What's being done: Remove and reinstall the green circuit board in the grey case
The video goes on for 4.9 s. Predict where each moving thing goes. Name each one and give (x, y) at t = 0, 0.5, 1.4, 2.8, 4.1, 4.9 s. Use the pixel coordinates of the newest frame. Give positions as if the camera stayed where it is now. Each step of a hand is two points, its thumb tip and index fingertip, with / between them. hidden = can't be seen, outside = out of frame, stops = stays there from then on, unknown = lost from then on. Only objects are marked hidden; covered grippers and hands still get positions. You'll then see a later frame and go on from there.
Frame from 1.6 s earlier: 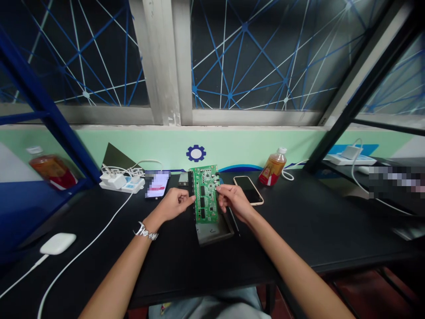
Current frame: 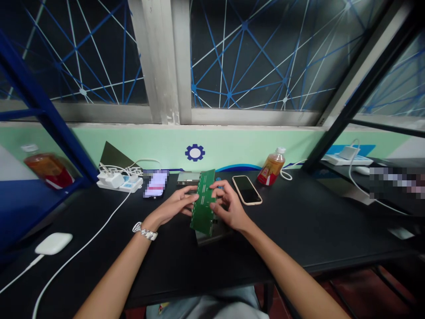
left hand: (199, 196)/(202, 188) (202, 197)/(206, 189) (203, 194)/(207, 190) (203, 195)/(196, 189) (195, 199)/(185, 203) (194, 192)/(194, 196)
right hand: (209, 206)/(212, 190) (201, 218)/(204, 192) (203, 213)/(212, 201) (207, 205)/(201, 195) (214, 195)/(218, 206) (209, 196)/(215, 191)

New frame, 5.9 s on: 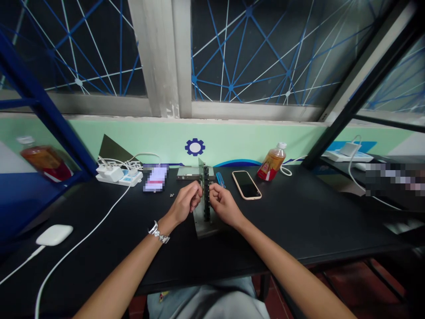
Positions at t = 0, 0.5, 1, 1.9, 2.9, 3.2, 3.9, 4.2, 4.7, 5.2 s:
left hand: (198, 185)/(200, 197) (199, 188)/(202, 198) (202, 187)/(202, 197) (199, 183)/(197, 190) (205, 191)/(201, 188) (203, 191)/(201, 176) (193, 183)/(186, 190) (198, 186)/(190, 197) (200, 188)/(196, 198) (189, 180)/(197, 181)
right hand: (205, 194)/(206, 196) (209, 195)/(205, 191) (207, 193)/(206, 187) (221, 179)/(215, 184) (208, 189)/(206, 188) (208, 190)/(205, 184) (225, 178)/(220, 189) (208, 196)/(212, 191) (206, 197)/(208, 188) (211, 186)/(216, 196)

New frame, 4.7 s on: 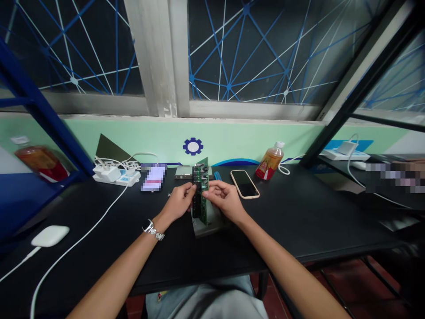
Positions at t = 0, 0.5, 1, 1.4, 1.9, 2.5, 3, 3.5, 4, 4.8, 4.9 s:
green circuit board: (201, 190) (201, 187) (197, 193) (198, 193) (200, 193) (204, 187) (204, 185) (207, 178) (204, 190) (201, 189) (199, 192)
left hand: (198, 187)/(194, 197) (187, 179)/(194, 181) (192, 184)/(196, 190) (197, 188)/(190, 199) (196, 186)/(194, 198) (197, 183)/(199, 187) (196, 182)/(191, 186) (186, 178)/(190, 183) (194, 183)/(195, 191) (187, 182)/(189, 185) (189, 186)/(189, 188)
right hand: (203, 196)/(206, 188) (209, 185)/(213, 195) (206, 189)/(210, 190) (200, 199)/(203, 203) (202, 196)/(203, 201) (204, 195)/(208, 197) (212, 187)/(223, 193) (215, 184)/(214, 183) (214, 194)/(207, 182) (216, 198)/(208, 181) (214, 200)/(207, 184)

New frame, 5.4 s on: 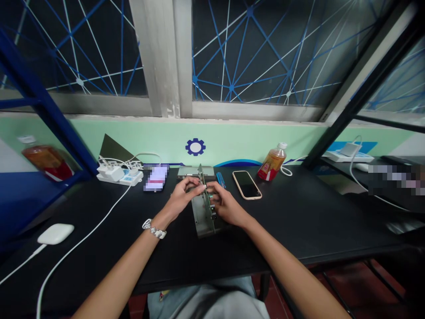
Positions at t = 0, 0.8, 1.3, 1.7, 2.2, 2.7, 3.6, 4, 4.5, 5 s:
left hand: (203, 187)/(200, 185) (201, 185)/(199, 188) (198, 186)/(192, 184) (198, 184)/(198, 180) (198, 180)/(199, 184) (194, 178)/(195, 187) (193, 185)/(195, 172) (202, 193)/(196, 177) (193, 183)/(192, 172) (204, 186)/(205, 177)
right hand: (211, 206)/(203, 189) (216, 184)/(209, 189) (214, 188)/(212, 185) (211, 189)/(210, 184) (214, 188)/(215, 178) (213, 190)/(214, 196) (218, 186)/(216, 189) (208, 204)/(207, 199) (213, 193)/(219, 190) (204, 204)/(213, 195)

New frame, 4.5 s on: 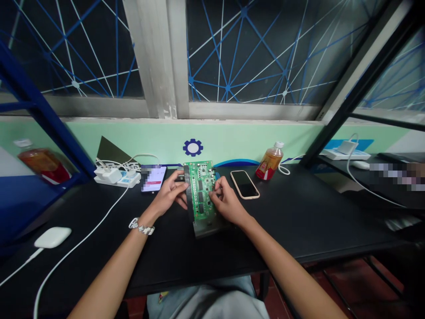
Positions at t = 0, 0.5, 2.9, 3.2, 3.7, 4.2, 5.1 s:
left hand: (190, 184)/(189, 172) (201, 187)/(202, 177) unknown
right hand: (210, 193)/(216, 190) (199, 205)/(209, 195) (204, 205)/(200, 183) (206, 197)/(200, 178) (205, 198)/(203, 176) (204, 200)/(207, 178) (207, 193)/(208, 187)

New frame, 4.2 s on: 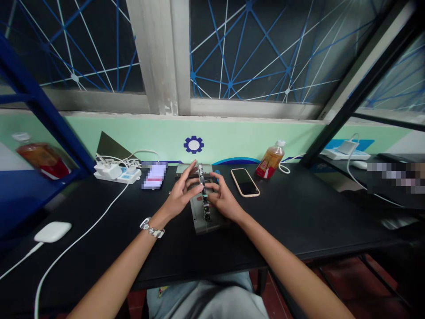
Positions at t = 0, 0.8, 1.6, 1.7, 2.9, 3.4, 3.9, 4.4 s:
green circuit board: (204, 191) (200, 189) (195, 183) (195, 183) (189, 177) (191, 178) stops
left hand: (202, 186)/(196, 161) (195, 182)/(195, 185) (196, 179)/(203, 178) (197, 179)/(201, 177) (196, 177)/(196, 176) (198, 179)/(198, 176) (199, 180)/(199, 176) (201, 182)/(199, 177)
right hand: (205, 197)/(208, 176) (208, 191)/(209, 185) (200, 217)/(195, 179) (198, 219)/(194, 181) (202, 212)/(199, 208) (202, 215)/(199, 212) stops

